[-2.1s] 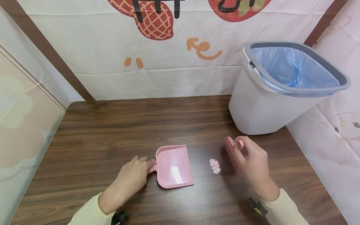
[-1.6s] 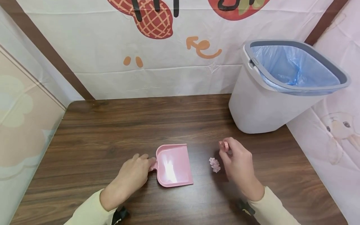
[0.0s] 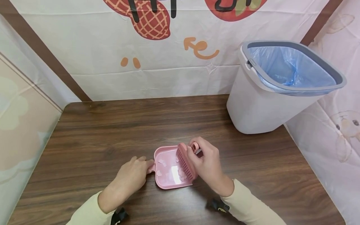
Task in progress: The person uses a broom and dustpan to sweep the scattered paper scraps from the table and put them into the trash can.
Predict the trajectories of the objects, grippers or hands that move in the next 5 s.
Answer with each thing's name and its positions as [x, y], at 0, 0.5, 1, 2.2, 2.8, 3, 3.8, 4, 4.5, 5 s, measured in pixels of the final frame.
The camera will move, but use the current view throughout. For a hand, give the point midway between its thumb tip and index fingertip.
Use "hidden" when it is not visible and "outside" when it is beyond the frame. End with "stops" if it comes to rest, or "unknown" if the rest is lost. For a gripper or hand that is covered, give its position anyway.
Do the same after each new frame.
pink dustpan: [172, 167] [171, 167] [171, 168] [174, 166] [176, 159] [178, 155] [185, 123] [187, 115] [202, 75] [225, 48]
pink hand brush: [187, 161] [198, 156] [218, 155] [264, 154] stops
pile of paper scraps: [179, 169] [176, 170] [176, 170] [179, 169] [182, 161] [184, 158] [192, 127] [194, 119] [211, 78] [236, 52]
left hand: [143, 168] [143, 168] [144, 167] [147, 167] [149, 161] [149, 156] [153, 123] [154, 113] [166, 74] [189, 46]
right hand: [183, 147] [195, 142] [217, 138] [270, 138] stops

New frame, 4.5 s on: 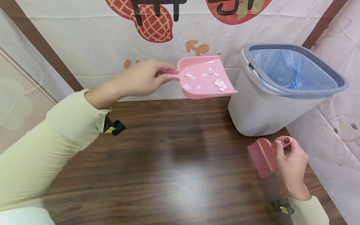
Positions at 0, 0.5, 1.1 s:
pink dustpan: [204, 77] [227, 51] [254, 42]
pile of paper scraps: [213, 81] [237, 55] [263, 50]
left hand: [169, 76] [191, 49] [223, 38]

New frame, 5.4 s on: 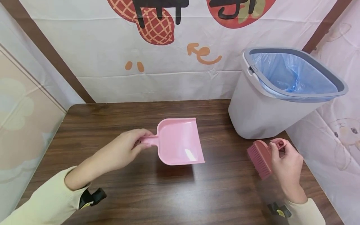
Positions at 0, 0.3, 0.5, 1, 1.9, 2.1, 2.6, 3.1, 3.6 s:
pink dustpan: [179, 141] [175, 158] [176, 166] [174, 169] [174, 168] [174, 168] [173, 169] [174, 166] [174, 164]
pink hand brush: [263, 158] [263, 158] [261, 158] [260, 158] [202, 156] [191, 160] [179, 162] stops
left hand: [146, 143] [145, 159] [146, 166] [147, 169] [147, 167] stops
right hand: [265, 143] [263, 143] [261, 143] [260, 144] [201, 168] [186, 178] [175, 183] [177, 188] [177, 191]

